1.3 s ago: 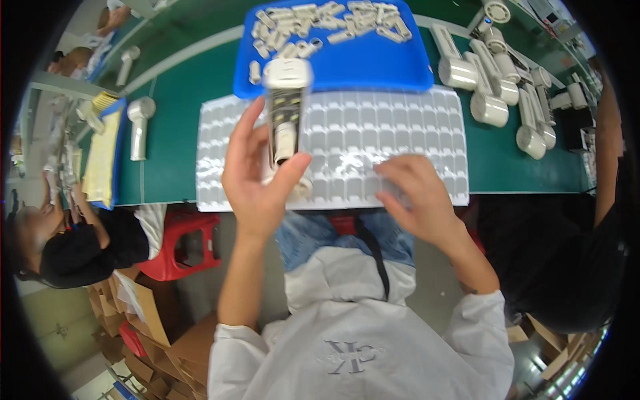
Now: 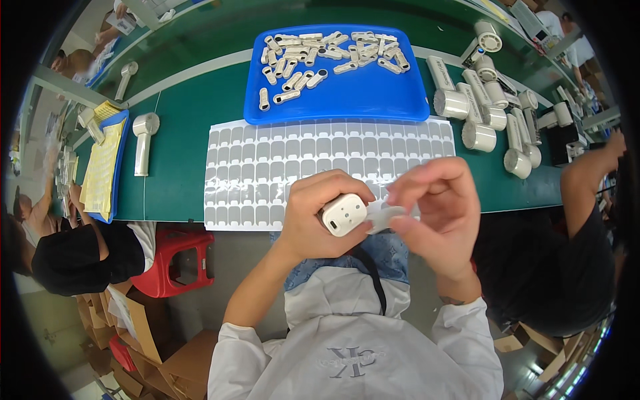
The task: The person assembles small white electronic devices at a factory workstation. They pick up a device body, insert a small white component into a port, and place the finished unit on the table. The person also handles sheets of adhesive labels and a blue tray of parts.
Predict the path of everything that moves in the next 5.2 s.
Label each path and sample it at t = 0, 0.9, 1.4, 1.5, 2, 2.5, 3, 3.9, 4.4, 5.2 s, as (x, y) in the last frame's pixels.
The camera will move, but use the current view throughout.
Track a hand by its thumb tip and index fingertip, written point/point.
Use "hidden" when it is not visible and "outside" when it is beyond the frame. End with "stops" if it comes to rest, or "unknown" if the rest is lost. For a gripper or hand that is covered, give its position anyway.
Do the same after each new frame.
white handheld fan body: (343, 214) (349, 219) (348, 219) (348, 218) (349, 219) (344, 220) (309, 175) (296, 12) (298, 6) (284, 13)
gray adhesive label: (384, 215) (344, 226) (342, 224) (341, 223) (342, 224) (344, 221) (276, 168) (296, 11) outside outside
left hand: (372, 219)/(366, 200) (368, 220)/(366, 197) (371, 222)/(356, 205) (370, 221)/(356, 206) (368, 220)/(354, 207) (355, 226)/(360, 208) (359, 212)/(324, 147) (293, 18)/(304, 2) (300, 17)/(306, 4) (353, 41)/(339, 31)
right hand: (394, 223)/(414, 182) (360, 239)/(363, 181) (360, 233)/(356, 179) (360, 232)/(357, 180) (359, 229)/(353, 179) (375, 191)/(360, 187) (327, 201)/(340, 129) (453, 179)/(465, 145) (484, 199)/(495, 175) (450, 115)/(451, 84)

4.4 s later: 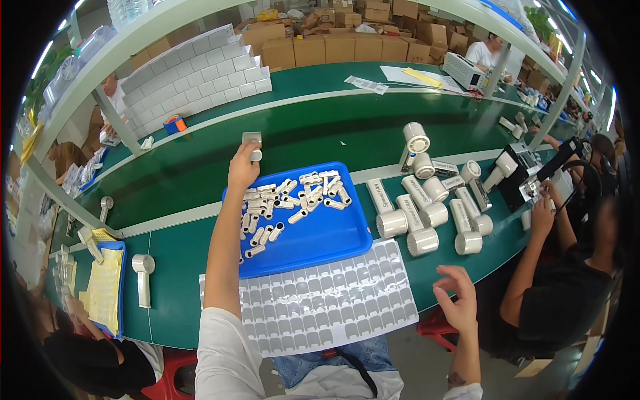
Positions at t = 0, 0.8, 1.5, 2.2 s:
white handheld fan body: (253, 148) (243, 157) stops
gray adhesive label: (252, 137) (238, 143) stops
white handheld fan body: (386, 213) (384, 209) (309, 306) (287, 312)
left hand: (256, 160)/(259, 147) (302, 178)/(291, 168) (322, 323)/(304, 275) (275, 321)/(254, 294)
right hand: (436, 290)/(441, 269) (392, 229)/(387, 203) (310, 303)/(310, 278) (281, 266)/(277, 258)

